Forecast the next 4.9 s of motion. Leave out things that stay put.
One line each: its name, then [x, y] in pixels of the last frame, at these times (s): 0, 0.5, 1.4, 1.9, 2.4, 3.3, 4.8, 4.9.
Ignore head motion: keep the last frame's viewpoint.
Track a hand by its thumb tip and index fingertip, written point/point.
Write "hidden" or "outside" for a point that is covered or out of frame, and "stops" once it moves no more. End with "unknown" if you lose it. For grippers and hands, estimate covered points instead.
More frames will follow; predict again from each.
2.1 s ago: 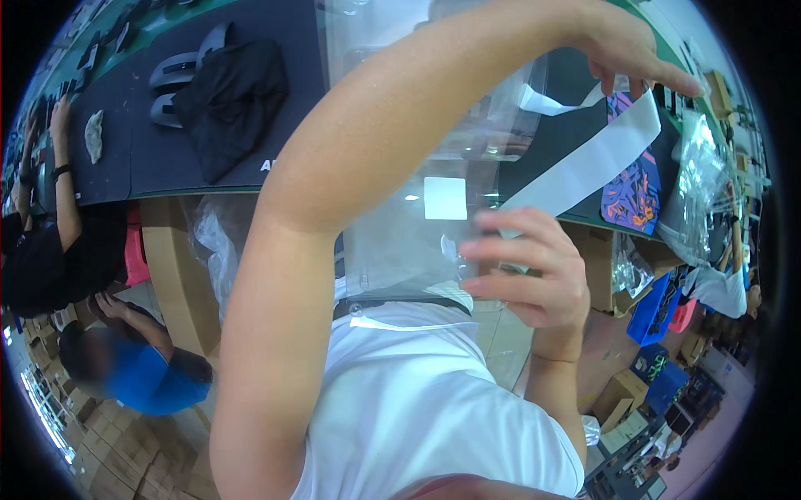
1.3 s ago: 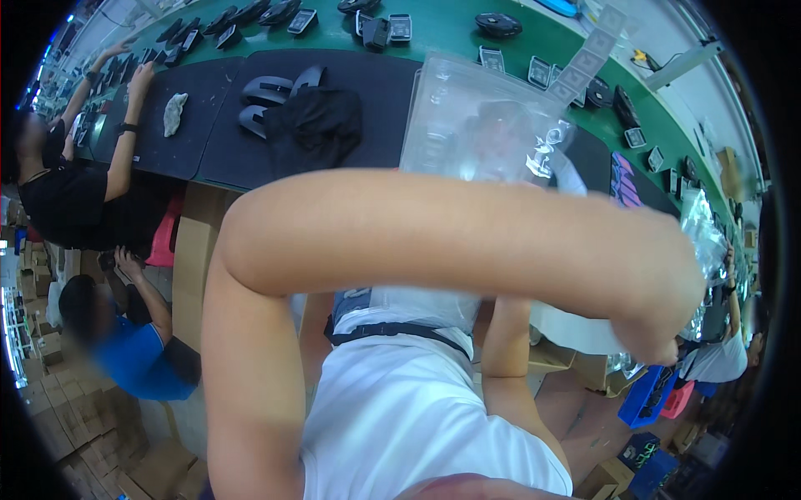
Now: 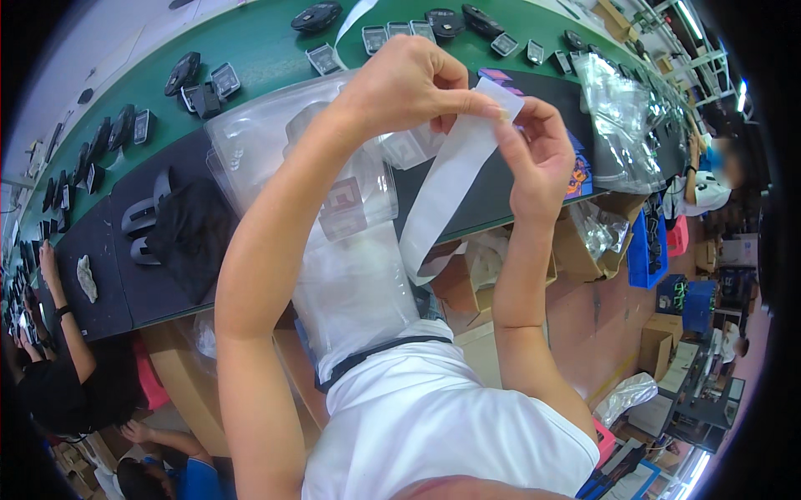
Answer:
long white label backing strip: [466, 147] [456, 155] [495, 155] [482, 154] [506, 149] [509, 129] [539, 114] [541, 121]
clear plastic bag: [354, 281] [354, 281] [354, 281] [354, 281] [354, 281] [347, 301] [307, 155] [307, 155]
small white square sticker: [501, 99] [485, 110] [366, 271] [362, 263] [366, 252] [365, 257] hidden hidden
left hand: [487, 115]/[451, 116] [481, 124]/[437, 121] [548, 61]/[472, 105] [540, 67]/[472, 102] [537, 81]/[503, 82] [523, 70]/[498, 77] [513, 55]/[500, 37] [516, 61]/[503, 45]
right hand: [496, 120]/[506, 107] [501, 118]/[502, 120] [381, 265]/[391, 260] [377, 252]/[386, 248] [383, 339]/[357, 269] [375, 267]/[393, 184] [545, 150]/[544, 127] [579, 141]/[575, 118]

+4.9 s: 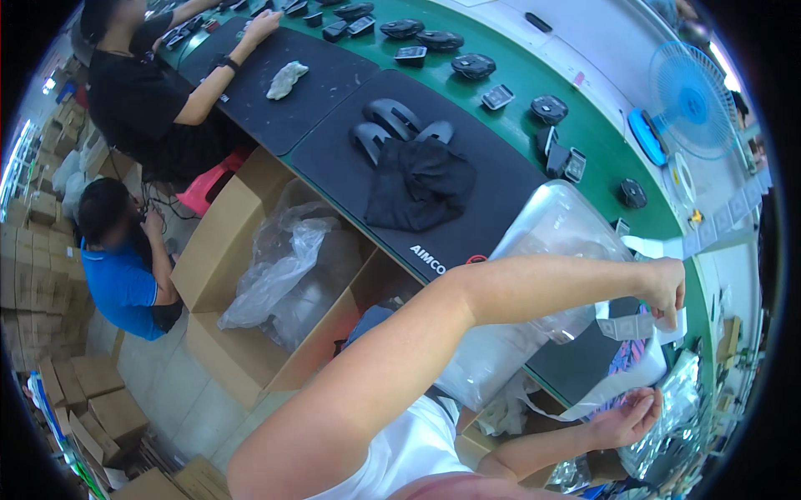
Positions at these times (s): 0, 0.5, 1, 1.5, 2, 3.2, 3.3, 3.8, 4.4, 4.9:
long white label backing strip: [643, 370] [633, 361] [619, 362] [632, 366] [629, 359] [626, 367] [629, 361] [636, 356] [626, 415] [659, 412]
clear plastic bag: [484, 354] [484, 354] [484, 354] [484, 354] [484, 354] [476, 359] [481, 355] [491, 361] [563, 278] [563, 262]
small white square sticker: hidden [667, 351] [666, 404] [497, 346] [501, 342] [499, 343] [502, 342] [515, 339] hidden hidden
left hand: [669, 328]/[672, 311] [659, 355]/[649, 337] [679, 346]/[644, 337] [692, 332]/[667, 330] [679, 327]/[665, 320] [680, 339]/[658, 334] [681, 339]/[659, 332] [683, 328]/[661, 324] [687, 402]/[661, 398] [664, 396]/[694, 349]
right hand: [649, 398]/[659, 385] [664, 372]/[662, 366] [658, 406]/[654, 404] [501, 356]/[509, 358] [506, 350]/[511, 352] [477, 415]/[476, 384] [491, 406]/[489, 388] [508, 339]/[573, 318] [535, 329]/[577, 311] [551, 317]/[557, 311]

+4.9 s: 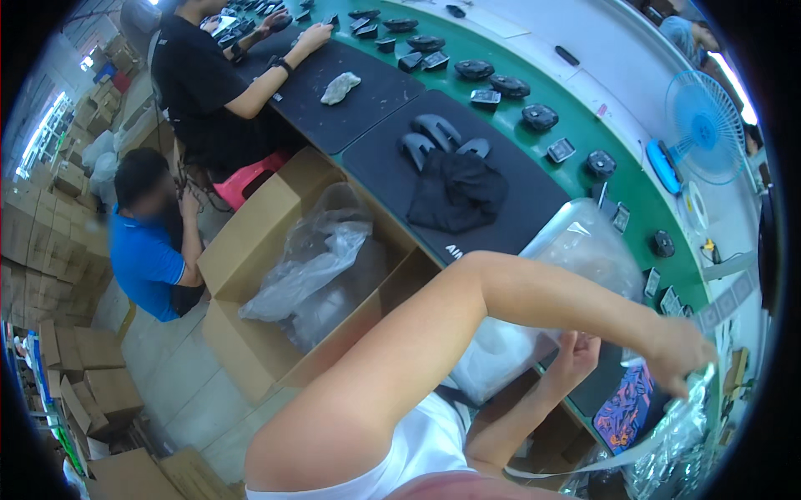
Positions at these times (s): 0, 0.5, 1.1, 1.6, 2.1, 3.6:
long white label backing strip: [670, 419] [656, 319] [629, 346] [628, 343] [633, 341] [639, 354]
clear plastic bag: [582, 269] [571, 254] stops
small white square sticker: hidden hidden hidden [670, 335] [664, 340] [519, 340]
left hand: [674, 401]/[703, 357] [682, 287]/[687, 279] [663, 330]/[672, 327] [664, 331]/[659, 322] [663, 342]/[649, 326] [699, 320]/[673, 323]
right hand: [569, 323]/[575, 320] [588, 353]/[616, 339] [657, 341]/[656, 331] [659, 337]/[661, 336] [664, 354]/[665, 356] [532, 343]/[534, 348]

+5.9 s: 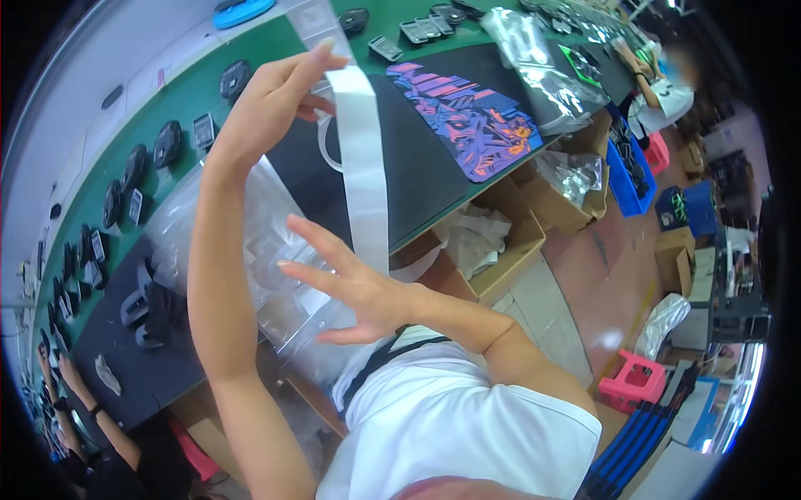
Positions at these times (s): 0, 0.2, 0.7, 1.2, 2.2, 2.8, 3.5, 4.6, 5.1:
long white label backing strip: [359, 131] [364, 129] [371, 127] [501, 202] [329, 127] [324, 150] [339, 143] [380, 133] [369, 142]
clear plastic bag: [313, 319] [317, 315] [285, 290] [233, 208] [218, 233] stops
small white square sticker: hidden hidden hidden hidden [327, 68] [351, 100] [355, 88] [319, 295] [323, 291]
left hand: [327, 46]/[344, 63] [330, 43]/[348, 60] [338, 52]/[353, 66] [508, 251]/[484, 165] [320, 82]/[321, 52] [351, 96]/[337, 111] [342, 88]/[335, 105] [349, 36]/[355, 81] [336, 47]/[348, 82]
right hand: [325, 334]/[280, 263] [326, 305]/[299, 242] [314, 278]/[296, 228] [305, 269]/[312, 257] [369, 216]/[353, 205] [353, 109]/[365, 87] [353, 106]/[362, 99] [326, 288]/[336, 281] [330, 284]/[339, 278]

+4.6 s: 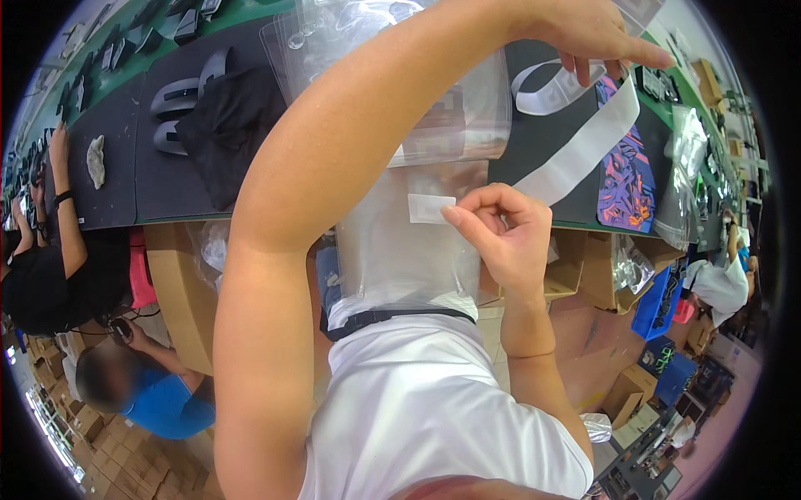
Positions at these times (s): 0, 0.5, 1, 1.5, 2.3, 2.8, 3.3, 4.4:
long white label backing strip: [607, 125] [602, 125] [607, 122] [609, 142] [613, 125] [658, 210] [643, 216] [614, 140]
clear plastic bag: [408, 240] [408, 240] [408, 240] [408, 240] [428, 238] [434, 73] [445, 88] [427, 89]
small white square sticker: [432, 209] [436, 207] [437, 193] [447, 195] [458, 188] hidden hidden hidden
left hand: [673, 58]/[609, 64] [674, 61]/[611, 62] [675, 72]/[616, 66] [673, 94]/[616, 88] [668, 71]/[615, 79] [722, 198]/[675, 168] [676, 200]/[659, 133] [629, 115]/[636, 93]
right hand: [449, 208]/[460, 208] [452, 206]/[462, 206] [455, 190]/[468, 180] [444, 303]/[431, 222] [462, 180]/[500, 118] [477, 161]/[525, 100] [471, 170]/[491, 136] [544, 215]/[583, 162]

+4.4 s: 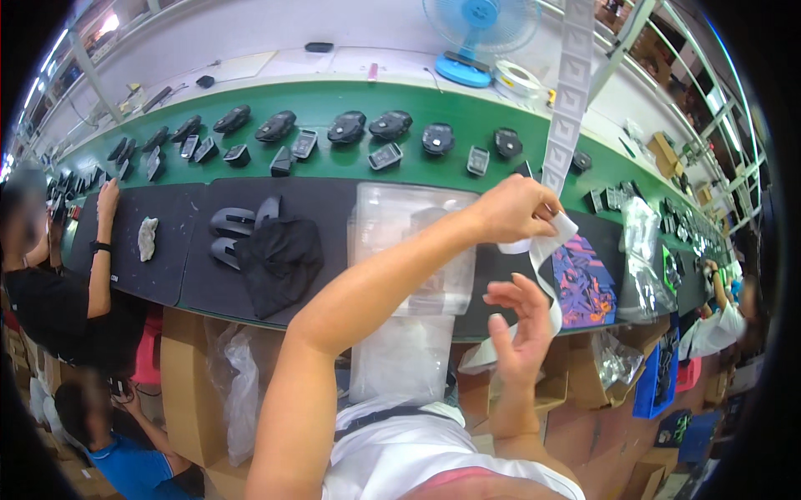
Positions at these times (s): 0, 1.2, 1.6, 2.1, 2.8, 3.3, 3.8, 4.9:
long white label backing strip: [543, 254] [535, 274] [543, 274] [539, 278] [556, 283] [556, 268] [566, 265] [563, 319]
clear plastic bag: [400, 356] [400, 356] [400, 356] [400, 356] [400, 356] [400, 356] [421, 352] [419, 230]
small white square sticker: [563, 227] [431, 353] [417, 336] [416, 339] [427, 332] [435, 327] [447, 319] hidden
left hand: [550, 232]/[556, 213] [583, 206]/[544, 229] [586, 207]/[549, 227] [586, 207]/[549, 225] [596, 216]/[577, 223] [599, 210]/[572, 218] [594, 205]/[568, 220] [637, 305]/[608, 276]
right hand: [492, 317]/[514, 276] [451, 350]/[460, 349] [435, 334]/[442, 331] [433, 335]/[440, 331] [441, 332]/[446, 314] [440, 393]/[426, 341] [456, 328]/[467, 310] [464, 277]/[486, 247]

